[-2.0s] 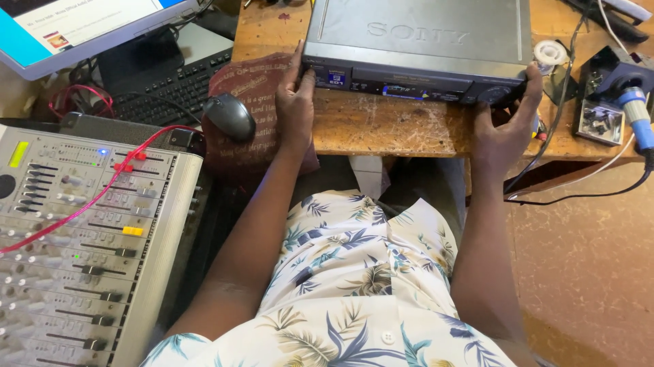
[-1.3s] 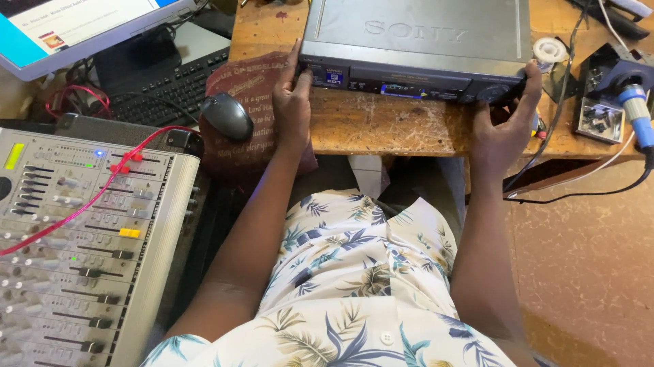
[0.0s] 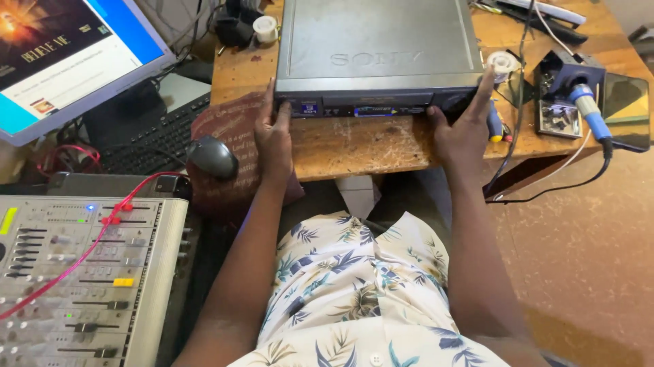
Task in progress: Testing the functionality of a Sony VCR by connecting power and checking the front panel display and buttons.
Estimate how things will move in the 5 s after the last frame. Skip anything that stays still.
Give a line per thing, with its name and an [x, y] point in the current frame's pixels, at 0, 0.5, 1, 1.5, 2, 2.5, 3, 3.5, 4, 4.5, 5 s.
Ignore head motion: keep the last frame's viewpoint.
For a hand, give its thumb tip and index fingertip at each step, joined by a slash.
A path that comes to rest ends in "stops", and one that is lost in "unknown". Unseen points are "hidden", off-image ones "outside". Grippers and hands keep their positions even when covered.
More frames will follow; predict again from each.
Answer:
right hand: [434, 108]/[494, 68] [433, 101]/[488, 62] [451, 102]/[486, 62] [458, 93]/[483, 64] [457, 100]/[482, 66] [459, 91]/[479, 67] [459, 93]/[478, 68] [458, 93]/[480, 69] [457, 93]/[480, 68] [454, 102]/[478, 67] [457, 92]/[478, 68]

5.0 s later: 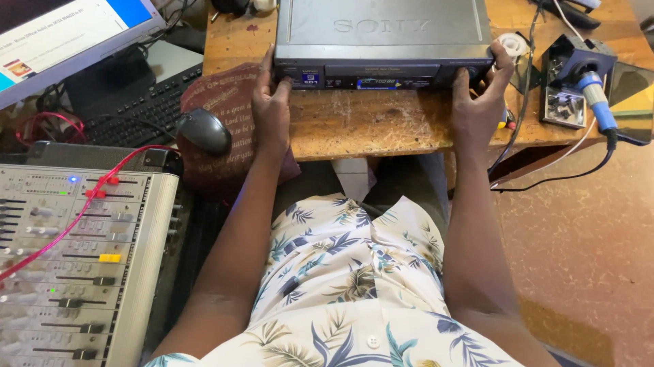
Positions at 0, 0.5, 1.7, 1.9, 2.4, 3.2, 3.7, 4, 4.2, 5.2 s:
right hand: [466, 72]/[491, 47] [463, 73]/[491, 48] [481, 73]/[492, 44] [480, 73]/[492, 45] [481, 74]/[493, 45] [477, 76]/[493, 45] [467, 96]/[494, 44] [460, 91]/[495, 45] [468, 76]/[495, 44] [467, 73]/[494, 46]

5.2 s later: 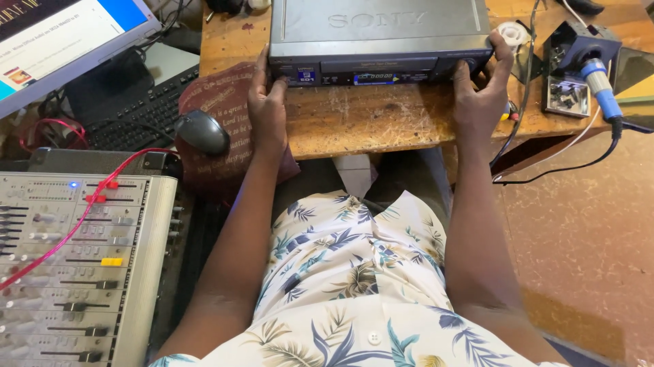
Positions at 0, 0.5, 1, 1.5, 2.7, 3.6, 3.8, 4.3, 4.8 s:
right hand: [464, 64]/[490, 36] [464, 65]/[489, 38] [474, 68]/[485, 41] [474, 67]/[488, 39] [481, 70]/[492, 39] [461, 71]/[493, 39] stops

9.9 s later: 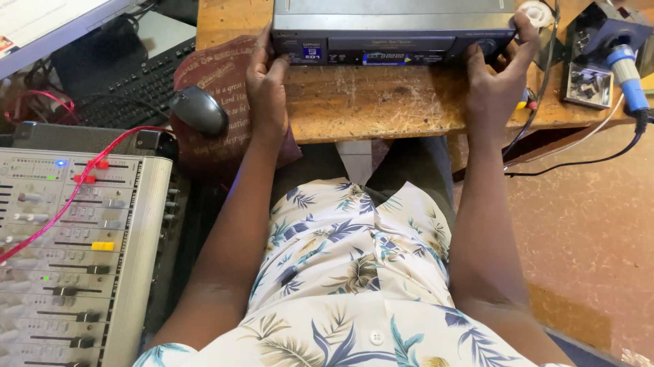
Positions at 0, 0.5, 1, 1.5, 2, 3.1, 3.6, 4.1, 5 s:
left hand: [285, 56]/[270, 22] [287, 57]/[270, 23] [287, 56]/[269, 22] [285, 54]/[265, 23] [287, 49]/[267, 23] [296, 57]/[271, 30] [299, 45]/outside [309, 33]/outside [314, 46]/[297, 7]
right hand: [475, 45]/[515, 16] [472, 55]/[517, 15] [472, 52]/[517, 15] [470, 58]/[517, 12] [470, 60]/[519, 12] [484, 62]/[516, 17] [493, 67]/[498, 51] [511, 30]/[511, 12] unknown

